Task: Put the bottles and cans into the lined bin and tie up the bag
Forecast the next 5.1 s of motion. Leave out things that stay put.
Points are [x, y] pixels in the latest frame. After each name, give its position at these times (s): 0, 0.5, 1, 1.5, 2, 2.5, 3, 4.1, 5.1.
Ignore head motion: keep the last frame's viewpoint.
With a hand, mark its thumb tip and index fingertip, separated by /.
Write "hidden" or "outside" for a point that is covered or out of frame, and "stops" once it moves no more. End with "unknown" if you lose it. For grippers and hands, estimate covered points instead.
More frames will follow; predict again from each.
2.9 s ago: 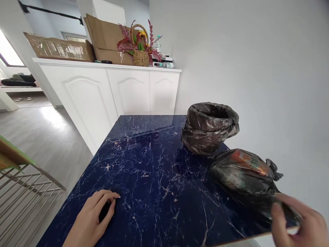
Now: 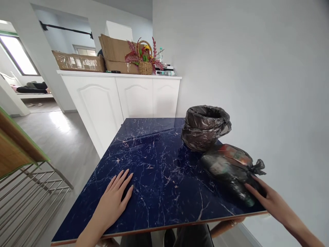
black plastic bag: [231, 172] [171, 168] [154, 171] [156, 166] [153, 170] [158, 169] [148, 170] [144, 203] [140, 202]
left hand: [132, 190]/[134, 173] [131, 190]/[133, 175] [139, 185]/[143, 178] [152, 177]/[153, 180] [131, 168]/[130, 171] [143, 171]/[147, 171] [113, 163]/[108, 157] [102, 218]/[97, 238] [110, 216]/[124, 199]
right hand: [245, 183]/[246, 176] [184, 177]/[186, 170] [177, 184]/[174, 189] [158, 183]/[162, 186] [182, 175]/[184, 182] [173, 185]/[170, 181] [197, 214]/[192, 203] [164, 217]/[148, 205] [167, 203]/[155, 196]

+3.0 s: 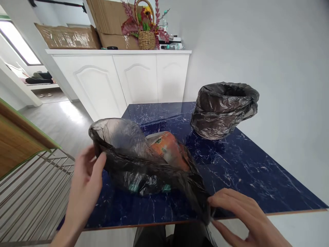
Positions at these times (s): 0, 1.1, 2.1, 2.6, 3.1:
black plastic bag: [149, 165] [147, 199] [142, 197] [132, 210] [149, 207]
clear bottle with teal cap: hidden hidden hidden [113, 201] [135, 191]
left hand: [106, 155]/[101, 147] [100, 214]/[96, 234] [108, 212]/[124, 194] [85, 229]/[91, 206] [125, 208]/[131, 191]
right hand: [213, 219]/[207, 205] [170, 215]/[151, 201] [173, 196]/[160, 189] [168, 203]/[154, 196] [164, 210]/[162, 209]

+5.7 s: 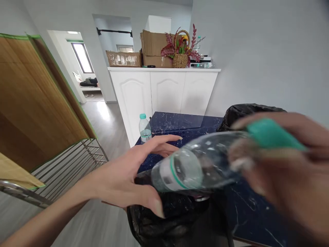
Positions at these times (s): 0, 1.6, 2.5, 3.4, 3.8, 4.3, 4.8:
black plastic bag: [177, 216] [173, 198] [185, 200] [185, 201] [190, 201] [190, 192] [211, 184]
clear bottle with teal cap: [211, 161] [140, 137] stops
orange soda can: hidden [197, 179] [146, 174] [129, 154] stops
orange soda can: hidden [204, 160] [204, 160] [202, 160] [202, 163] [198, 180] [191, 208]
left hand: [177, 185]/[182, 142] [147, 161]/[143, 151] [153, 185]/[152, 169] [139, 160]/[125, 152] [163, 184]/[170, 167] [177, 167]/[183, 158] [185, 220]/[183, 186]
right hand: [226, 155]/[211, 138] [191, 184]/[198, 170] [203, 221]/[188, 202] [203, 172]/[202, 159] [207, 176]/[204, 163] unknown

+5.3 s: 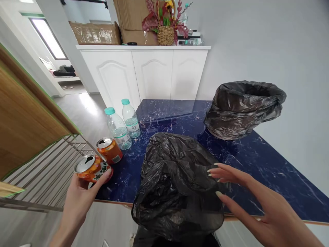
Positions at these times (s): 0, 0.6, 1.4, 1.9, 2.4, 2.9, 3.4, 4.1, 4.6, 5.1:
black plastic bag: [177, 185] [178, 182] [197, 201] [183, 191] [178, 176] [176, 175] [197, 167] [196, 165] [193, 166] [189, 174]
left hand: [111, 169]/[99, 162] [134, 189]/[128, 175] [158, 184]/[161, 178] [180, 172]/[172, 168] [163, 151]/[156, 139] [159, 161]/[159, 147] [151, 179]/[156, 173] [160, 168]/[168, 153] [149, 186]/[157, 165] [176, 217]/[186, 196]
right hand: [222, 194]/[216, 165] [205, 186]/[194, 172] [255, 234]/[236, 225] [195, 187]/[192, 162] [198, 169]/[192, 147] [190, 207]/[172, 201] [236, 162]/[226, 154] [176, 156]/[176, 144] [186, 180]/[180, 156] [186, 171]/[177, 170]

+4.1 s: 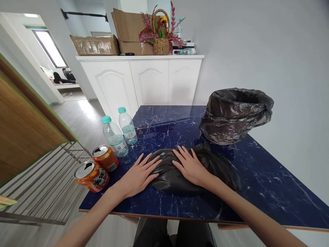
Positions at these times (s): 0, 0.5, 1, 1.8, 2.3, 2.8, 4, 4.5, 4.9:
black plastic bag: [193, 172] [189, 174] [184, 181] [190, 172] [185, 169] [187, 169] [187, 173] [219, 167] [251, 171]
left hand: [157, 175]/[165, 160] [146, 195]/[153, 173] [171, 228]/[180, 205] [182, 197]/[189, 173] [172, 164]/[172, 158] [183, 172]/[186, 158] [165, 179]/[172, 161] [158, 181]/[161, 165] [158, 179]/[162, 162]
right hand: [173, 162]/[173, 151] [182, 188]/[176, 163] [181, 179]/[174, 178] [191, 200]/[180, 183] [191, 177]/[182, 162] [188, 179]/[184, 162] [200, 169]/[202, 164] [234, 155]/[233, 154] [260, 154]/[257, 142]

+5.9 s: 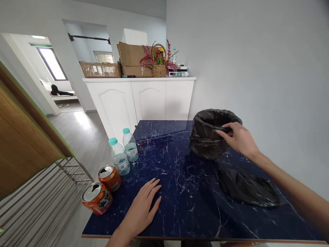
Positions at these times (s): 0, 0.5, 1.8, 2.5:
bin with black liner: [213, 134] [184, 152] stops
clear bottle with teal cap: [131, 145] [131, 145] [131, 145] [158, 95]
left hand: [160, 200]/[164, 185] [160, 200]/[164, 187] [131, 128]/[127, 122] [155, 78]/[145, 61]
right hand: [216, 129]/[220, 129] [197, 151]/[198, 149] [208, 193]/[204, 199] [208, 192]/[204, 198]

